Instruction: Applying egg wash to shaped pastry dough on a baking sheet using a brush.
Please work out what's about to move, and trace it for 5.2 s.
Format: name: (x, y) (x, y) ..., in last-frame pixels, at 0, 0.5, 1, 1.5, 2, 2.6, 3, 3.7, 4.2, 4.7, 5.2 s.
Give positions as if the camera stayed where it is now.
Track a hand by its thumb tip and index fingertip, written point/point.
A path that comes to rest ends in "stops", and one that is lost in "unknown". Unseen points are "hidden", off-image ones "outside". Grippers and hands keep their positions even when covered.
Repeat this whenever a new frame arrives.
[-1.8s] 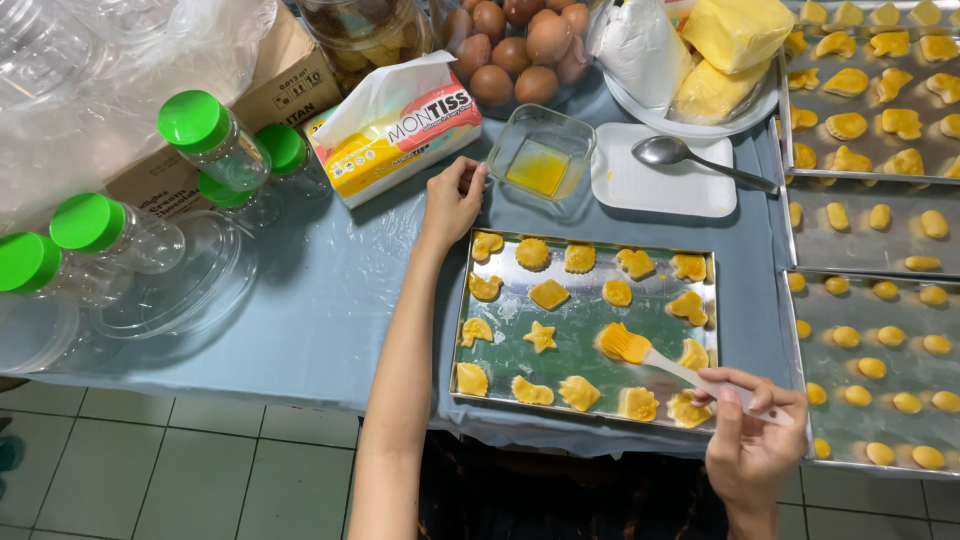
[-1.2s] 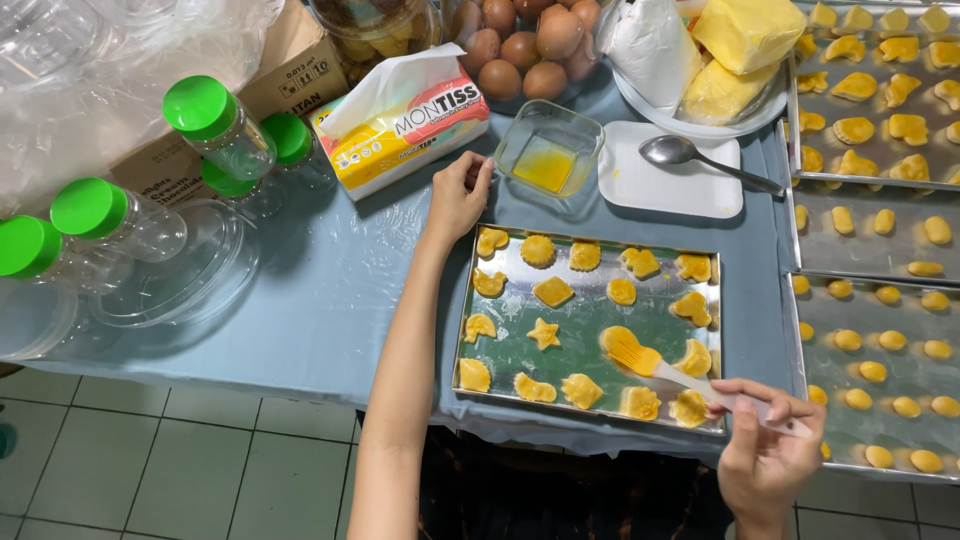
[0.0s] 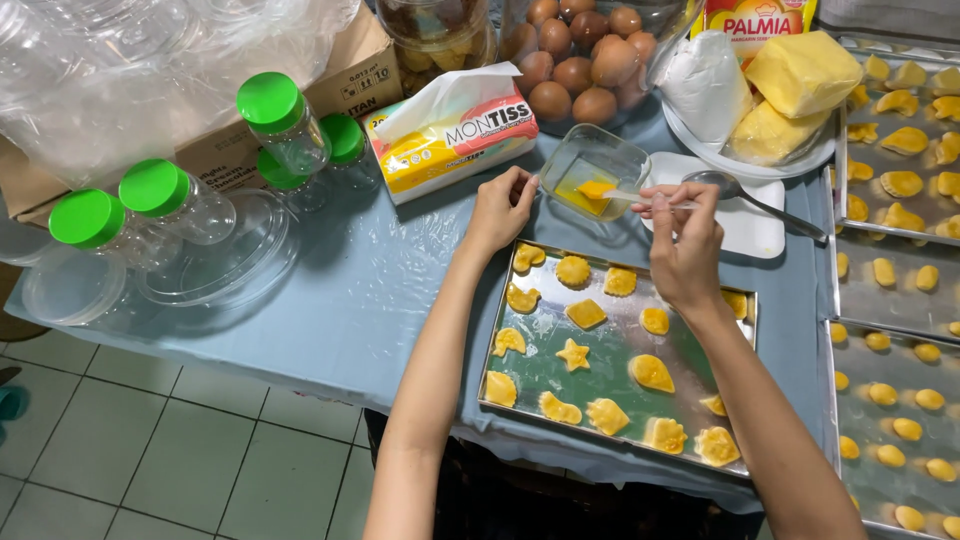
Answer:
pastry brush with orange head and translucent handle: (636, 198) (678, 190) (643, 228) (562, 300) (559, 301) (559, 302) (566, 293) (565, 299) (581, 297) (582, 290) (590, 280)
metal baking sheet with shaped pastry dough: (618, 354) (618, 354) (618, 354) (618, 354) (618, 354) (618, 354) (618, 354) (618, 354) (618, 354) (618, 356) (619, 332)
left hand: (533, 180)/(534, 187) (535, 181)/(530, 192) (537, 179)/(533, 191) (538, 179)/(532, 190) (537, 179)/(531, 190) (537, 179)/(531, 189) (536, 179)/(530, 190) (535, 179)/(534, 184) (533, 189)/(531, 199) (554, 254)/(556, 242) (554, 227)/(550, 224)
right hand: (660, 197)/(671, 203) (746, 188)/(738, 196) (706, 210)/(689, 216) (604, 270)/(617, 266) (595, 276)/(608, 276) (596, 274)/(610, 273) (601, 264)/(616, 268) (607, 269)/(613, 263) (619, 266)/(626, 263) (622, 259)/(628, 258) (631, 254)/(647, 254)

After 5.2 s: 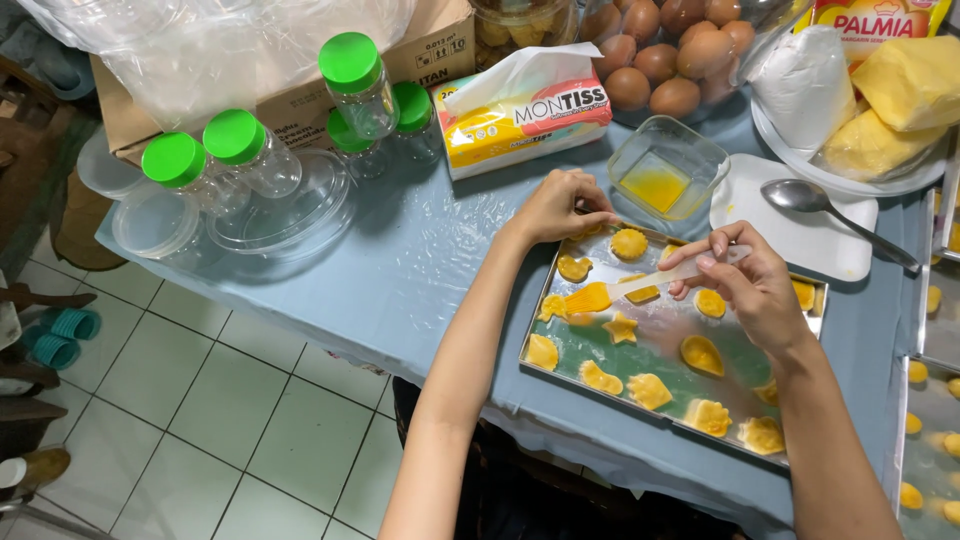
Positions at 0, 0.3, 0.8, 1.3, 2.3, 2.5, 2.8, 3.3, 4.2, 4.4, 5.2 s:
pastry brush with orange head and translucent handle: (651, 280) (643, 278) (653, 282) (717, 199) (689, 281) (705, 273) (698, 281) (703, 273) (704, 272) (698, 285) (703, 286)
left hand: (617, 222)/(612, 218) (620, 214)/(611, 209) (622, 212)/(609, 207) (624, 211)/(611, 206) (622, 212)/(607, 196) stops
right hand: (701, 259)/(719, 261) (684, 261)/(700, 266) (696, 260)/(710, 263) (754, 213)/(764, 221) (745, 227)/(732, 239) (773, 218)/(761, 229) (757, 222)/(744, 234) (770, 217)/(757, 228) (774, 214)/(761, 225) (754, 223)/(741, 235) (761, 222)/(750, 235)

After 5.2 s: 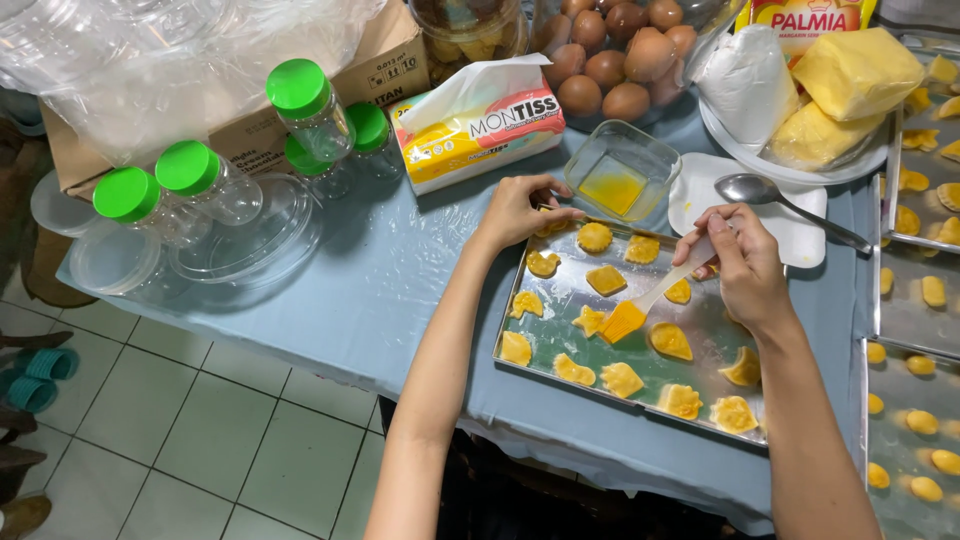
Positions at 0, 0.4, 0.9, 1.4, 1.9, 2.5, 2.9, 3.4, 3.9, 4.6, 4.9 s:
pastry brush with orange head and translucent handle: (665, 283) (667, 283) (691, 190) (680, 200) (736, 205) (800, 296) (793, 300) (804, 292) (815, 295) (798, 296) (793, 303)
right hand: (713, 217)/(705, 231) (717, 216)/(704, 230) (758, 199)/(741, 205) (737, 204)/(706, 205) (834, 199)/(802, 188) (858, 209)/(822, 237) (827, 218)/(795, 258) (849, 212)/(810, 248) (864, 211)/(822, 251) (848, 207)/(809, 247) (823, 215)/(795, 258)

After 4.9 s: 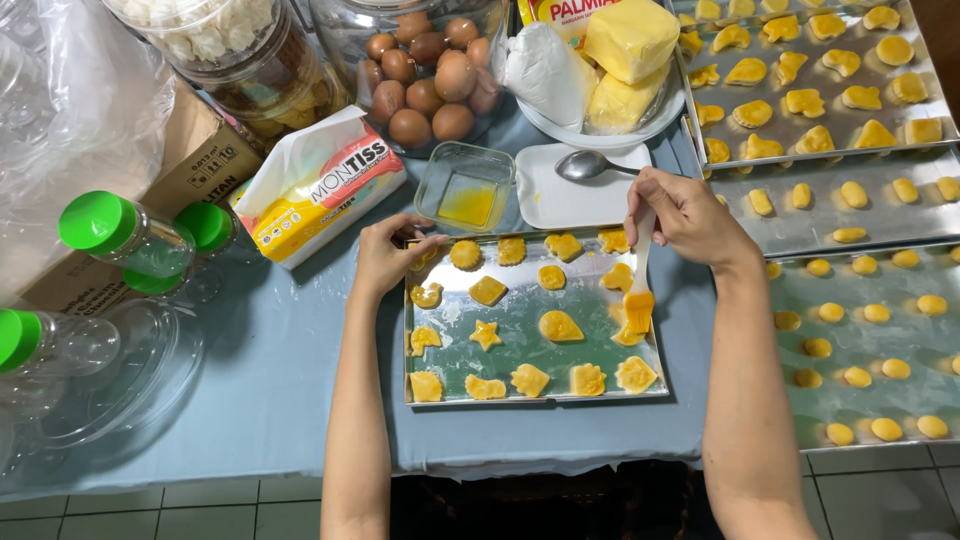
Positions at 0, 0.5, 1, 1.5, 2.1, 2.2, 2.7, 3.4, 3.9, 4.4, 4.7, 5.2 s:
pastry brush with orange head and translucent handle: (642, 261) (644, 252) (591, 198) (502, 205) (519, 200) (535, 192) (525, 256) (468, 326) (457, 333) (455, 337) (453, 340) (442, 360)
right hand: (634, 176)/(630, 220) (647, 165)/(635, 208) (677, 142)/(657, 155) (530, 216)/(512, 212) (569, 192)/(554, 194) (596, 178)/(586, 180) (580, 197)/(567, 200) (514, 272)/(507, 287) (501, 281)/(496, 298) (497, 288)/(490, 300) (493, 296)/(491, 308) (491, 325)/(482, 337)

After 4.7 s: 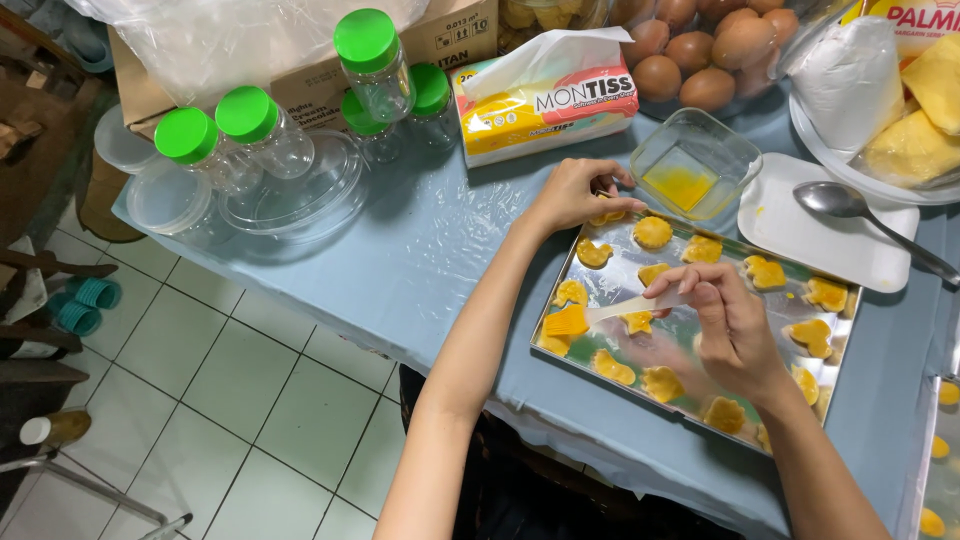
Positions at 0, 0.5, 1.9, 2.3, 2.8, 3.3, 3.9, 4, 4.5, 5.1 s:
pastry brush with orange head and translucent handle: (624, 307) (612, 321) (626, 324) (627, 323) (640, 316) (758, 209) (765, 205) (765, 212) (698, 299) (674, 314)
right hand: (696, 286)/(682, 296) (687, 313)/(662, 319) (705, 298)/(681, 312) (708, 294)/(683, 307) (718, 286)/(695, 292) (844, 226)/(818, 229) (860, 230)/(825, 230) (870, 228)/(835, 231) (790, 237)/(756, 253) (737, 266)/(717, 282)

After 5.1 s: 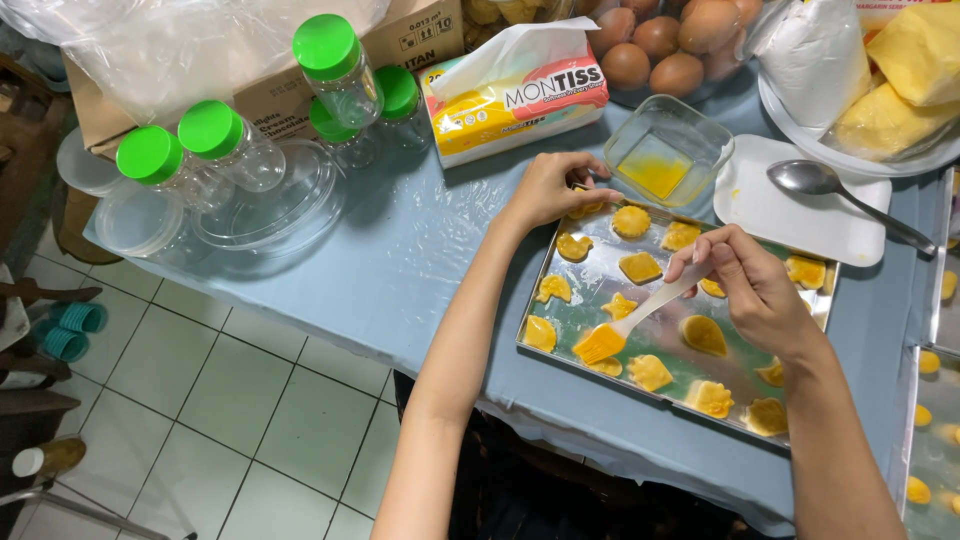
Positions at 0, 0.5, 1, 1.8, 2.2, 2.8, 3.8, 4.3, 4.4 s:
pastry brush with orange head and translucent handle: (654, 301) (668, 310) (658, 303) (664, 293) (675, 305) (679, 307) (665, 297) (665, 305) (655, 297)
right hand: (712, 251)/(695, 267) (721, 244)/(703, 263) (716, 245)/(705, 264) (730, 236)/(715, 255) (733, 236)/(716, 256) (731, 237)/(715, 258) (723, 236)/(705, 256) (729, 236)/(712, 256) (716, 242)/(698, 260)

